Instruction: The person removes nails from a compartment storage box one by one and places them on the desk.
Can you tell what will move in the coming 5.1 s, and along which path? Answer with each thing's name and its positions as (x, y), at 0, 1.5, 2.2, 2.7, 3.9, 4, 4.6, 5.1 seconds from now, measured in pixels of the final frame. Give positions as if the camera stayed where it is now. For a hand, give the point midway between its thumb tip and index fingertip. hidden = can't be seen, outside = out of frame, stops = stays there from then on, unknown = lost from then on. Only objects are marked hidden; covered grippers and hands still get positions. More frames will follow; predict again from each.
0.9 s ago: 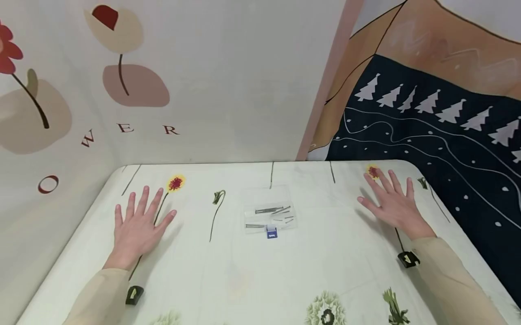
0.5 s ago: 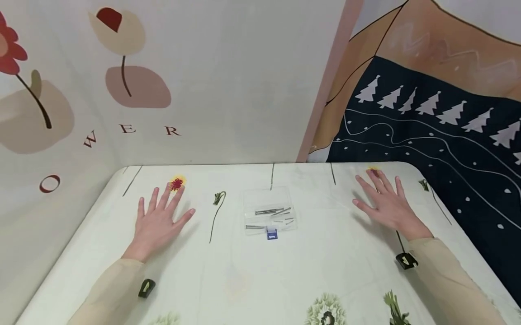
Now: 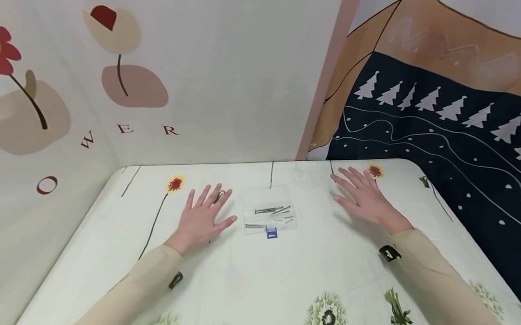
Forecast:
right hand: (327, 186) (279, 206) (272, 204) (263, 205) (253, 206) (254, 206) (254, 213) (254, 213)

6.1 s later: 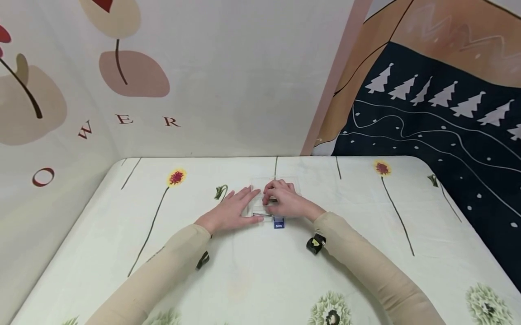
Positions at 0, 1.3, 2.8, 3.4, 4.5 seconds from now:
long dark metal nail: hidden hidden (270, 200) (280, 189) (305, 186)
right hand: (258, 209) (257, 209) (259, 202) (269, 192) (294, 187)

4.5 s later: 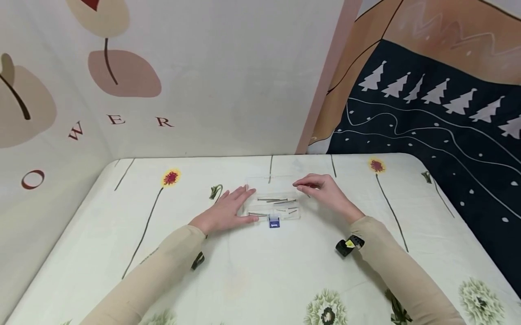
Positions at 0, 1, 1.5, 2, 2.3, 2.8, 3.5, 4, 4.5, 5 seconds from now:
long dark metal nail: (300, 185) (315, 185) (320, 187) (324, 189) stops
right hand: (289, 186) (305, 186) (310, 189) (311, 187) (312, 184) (312, 181) (297, 192) (288, 196) (276, 199) (271, 204)

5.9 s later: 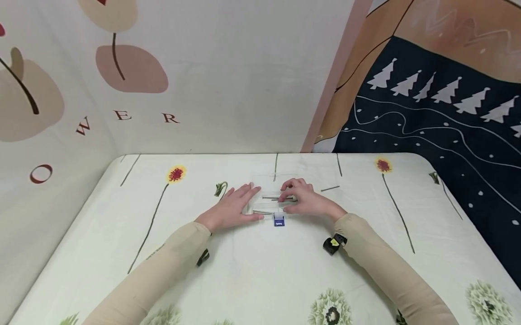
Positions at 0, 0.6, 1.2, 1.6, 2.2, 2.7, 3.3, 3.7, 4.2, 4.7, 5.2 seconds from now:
long dark metal nail: (287, 200) (288, 199) (289, 193) (291, 189) (297, 183) (304, 184) (313, 186) (325, 184) (336, 184) (336, 189) (333, 191)
right hand: (275, 208) (276, 204) (278, 194) (279, 191) (286, 185) (293, 186) (302, 188) (315, 186) (326, 186) (326, 192) (323, 190)

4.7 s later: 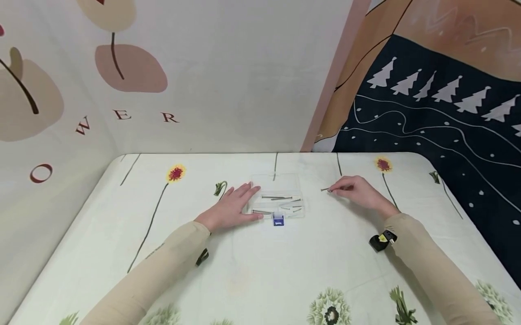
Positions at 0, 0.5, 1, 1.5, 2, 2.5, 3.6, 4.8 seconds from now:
right hand: (326, 191) (323, 189) (321, 192) (320, 188) (310, 192) (299, 197) (291, 199) (289, 205)

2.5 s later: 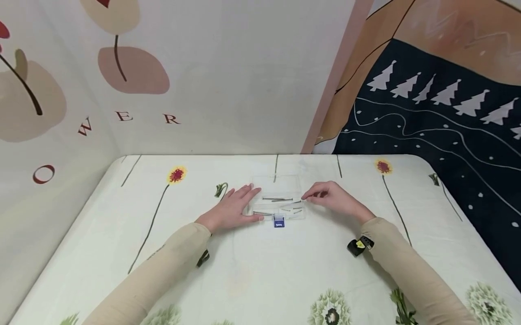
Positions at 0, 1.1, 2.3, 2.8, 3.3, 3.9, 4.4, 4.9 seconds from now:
thin silver metal nail: (287, 208) (287, 208) (287, 208) (288, 207) (289, 205) (290, 201) (290, 198) (299, 199)
right hand: (300, 199) (292, 201) (290, 206) (290, 208) (290, 208) (291, 205) (289, 202) (299, 201)

